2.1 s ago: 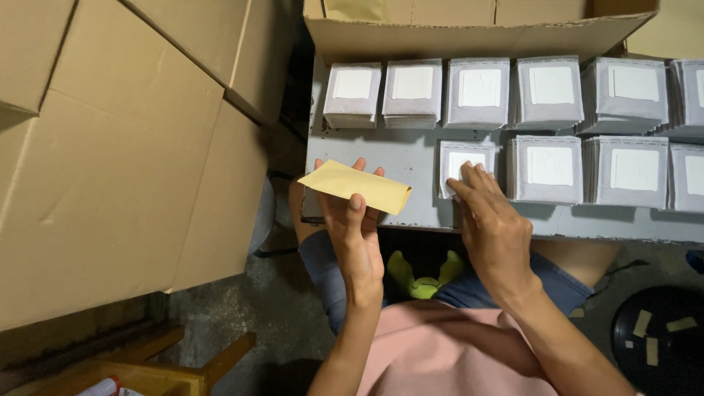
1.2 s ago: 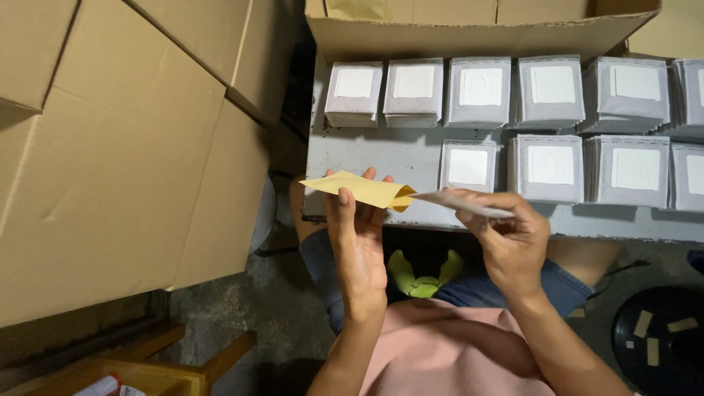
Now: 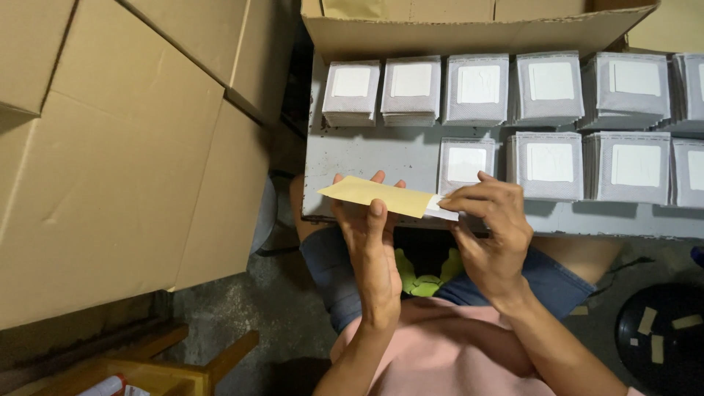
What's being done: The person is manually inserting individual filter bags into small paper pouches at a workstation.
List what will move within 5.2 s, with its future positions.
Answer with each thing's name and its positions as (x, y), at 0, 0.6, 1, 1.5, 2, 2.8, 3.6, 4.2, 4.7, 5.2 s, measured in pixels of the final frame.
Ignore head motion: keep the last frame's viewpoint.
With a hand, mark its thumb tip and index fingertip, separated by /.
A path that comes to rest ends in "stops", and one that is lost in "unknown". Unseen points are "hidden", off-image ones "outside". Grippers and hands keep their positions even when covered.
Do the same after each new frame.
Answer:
kraft paper pouch: (376, 196) (376, 196) (380, 198) (393, 203) (469, 186) (466, 202) (470, 201) (406, 189) (390, 161) outside
left hand: (380, 200)/(336, 176) (382, 202)/(333, 181) (387, 203)/(339, 179) (384, 208)/(366, 177) (435, 224)/(433, 229) (439, 227)/(431, 241) (432, 244)/(427, 253) (363, 169)/(379, 179) (341, 141)/(349, 146) outside
right hand: (447, 210)/(443, 207) (443, 215)/(455, 190) (435, 221)/(449, 180) (431, 218)/(432, 194) (505, 160)/(503, 166) (476, 158)/(481, 178) (490, 158)/(483, 160) (439, 192)/(433, 196) (435, 191)/(438, 186) outside

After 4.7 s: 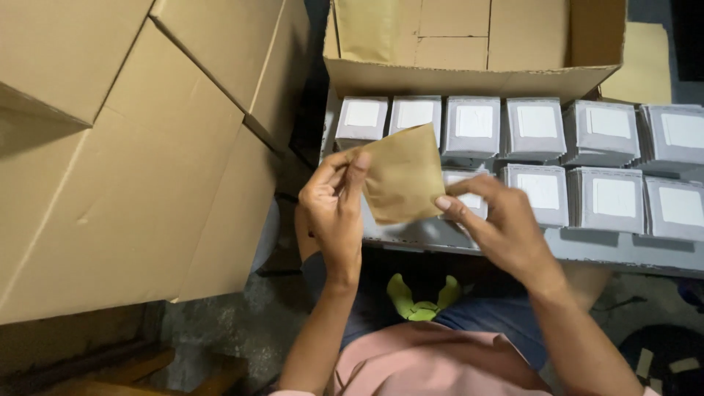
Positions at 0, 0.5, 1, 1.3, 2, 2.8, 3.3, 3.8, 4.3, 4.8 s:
kraft paper pouch: (403, 175) (378, 8) (353, 21) (352, 25) (352, 27) (365, 55) stops
kraft paper pouch: (641, 64) (641, 64) (641, 64) (641, 64) (641, 64) (641, 64) (641, 64) (659, 66) (689, 139) (506, 282)
left hand: (364, 154)/(369, 159) outside outside (319, 10)/outside (320, 28)/outside (357, 140)/(359, 127) (384, 181)/(388, 172) (383, 182)/(386, 174) (431, 197)/(425, 178) (440, 216)/(438, 218)
right hand: (440, 203)/(442, 200) outside (390, 8)/(405, 11) (388, 12)/outside (400, 14)/outside outside (620, 99)/(631, 75) (631, 80)/(638, 73) (685, 96)/outside (526, 196)/(550, 151)

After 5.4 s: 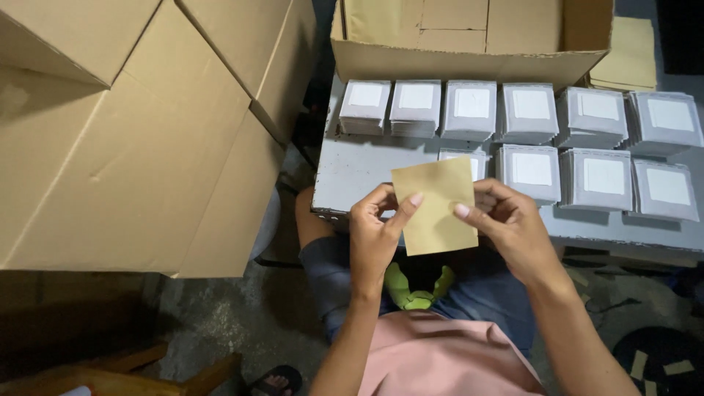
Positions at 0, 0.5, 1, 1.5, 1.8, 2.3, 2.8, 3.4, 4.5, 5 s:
kraft paper pouch: (437, 206) (431, 199) (404, 180) (393, 169) (389, 171) (388, 163) (388, 169) (394, 175) (402, 168) (399, 163)
left hand: (424, 195)/(418, 198) (407, 200)/(382, 170) (382, 193)/(373, 187) (372, 184)/(365, 187) (367, 187)/(364, 194) (367, 186)/(363, 194) (355, 180)/(359, 192) (361, 172)/(368, 176) (368, 177)/(370, 177) (367, 177)/(331, 147)
right hand: (453, 211)/(455, 196) (455, 195)/(456, 161) (456, 194)/(466, 175) (440, 193)/(455, 176) (435, 199)/(441, 184) (440, 188)/(440, 184) (441, 192)/(427, 187) (444, 206)/(421, 200) (456, 206)/(477, 228) (412, 230)/(412, 199)

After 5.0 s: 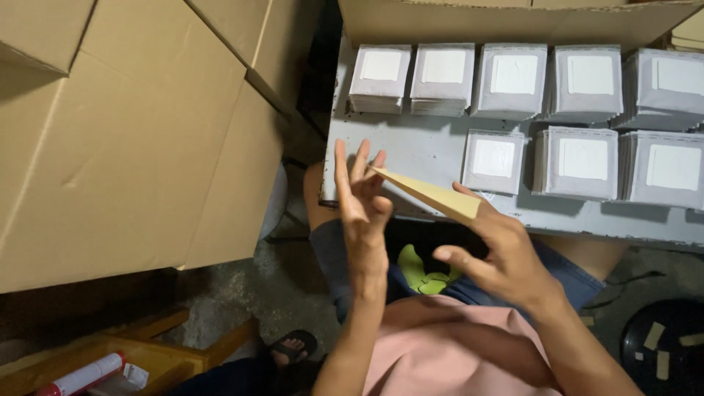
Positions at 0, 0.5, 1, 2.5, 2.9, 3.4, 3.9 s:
kraft paper pouch: (431, 194) (405, 186) (375, 176) (369, 187) (378, 185) (374, 188) (389, 193)
white filter bag: (493, 161) (493, 161) (496, 157) (470, 167) (465, 199) (447, 199) (452, 207)
left hand: (386, 200)/(339, 142) (425, 215)/(356, 146) (395, 191)/(332, 150) (357, 188)/(329, 168) (369, 185)/(343, 166) (393, 193)/(326, 171) (409, 201)/(335, 171)
right hand: (438, 247)/(438, 209) (412, 250)/(414, 205) (479, 195)/(472, 168) (472, 186)/(481, 153) (459, 200)/(474, 200) (453, 202)/(461, 203) (444, 207)/(452, 202)

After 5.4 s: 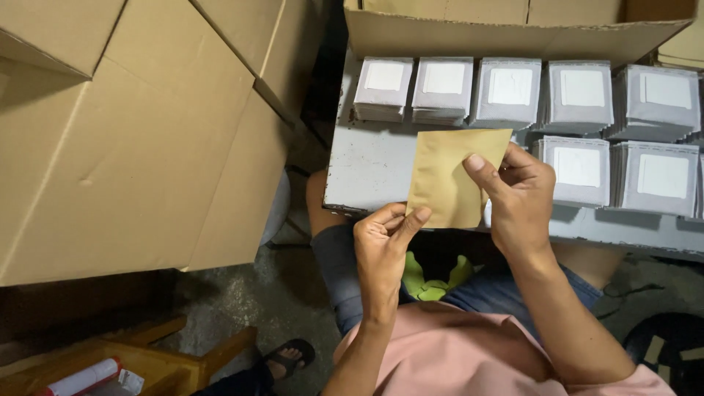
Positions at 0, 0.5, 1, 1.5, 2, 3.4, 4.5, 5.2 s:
kraft paper pouch: (454, 178) (404, 171) (437, 183) (485, 131) outside outside stops
kraft paper pouch: (685, 46) (685, 46) (685, 46) (685, 46) (685, 46) (685, 46) (685, 46) outside
left hand: (429, 209)/(428, 211) (370, 166)/(385, 174) (404, 166)/(415, 172) (428, 187)/(422, 174) outside outside (405, 134)/(404, 122) (414, 142)/(413, 130)
right hand: (467, 153)/(470, 162) (436, 191)/(436, 195) (449, 177)/(446, 162) (506, 110)/(519, 99) outside outside outside outside/(695, 33)

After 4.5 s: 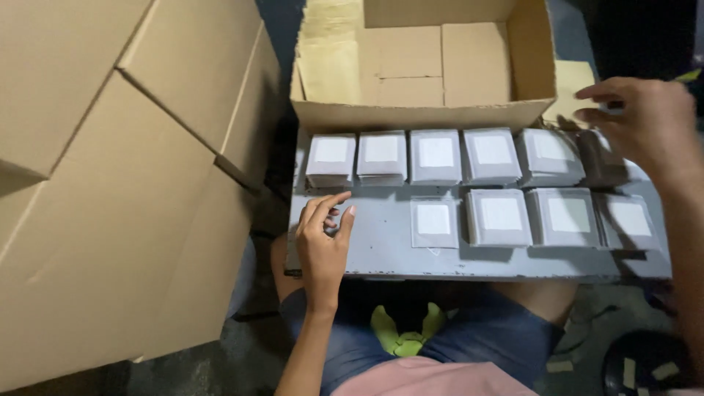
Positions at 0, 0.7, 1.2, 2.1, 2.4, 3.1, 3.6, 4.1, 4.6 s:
kraft paper pouch: (571, 89) (577, 86) (635, 73) (398, 233) (387, 225) (365, 221) (351, 233) (354, 239) (355, 243)
left hand: (351, 207)/(349, 196) (361, 211)/(359, 201) (364, 216)/(364, 205) (375, 236)/(376, 241) (373, 246)/(363, 237) (350, 225)/(345, 231) (329, 228)/(332, 232) (331, 230)/(329, 230) (342, 235)/(332, 231)
right hand: (580, 115)/(586, 97) (581, 127)/(563, 109) (651, 88)/(671, 76) (412, 255)/(418, 239) (429, 236)/(439, 229) (406, 225)/(417, 204) (403, 238)/(411, 212) (396, 246)/(405, 234) (396, 243)/(400, 240)

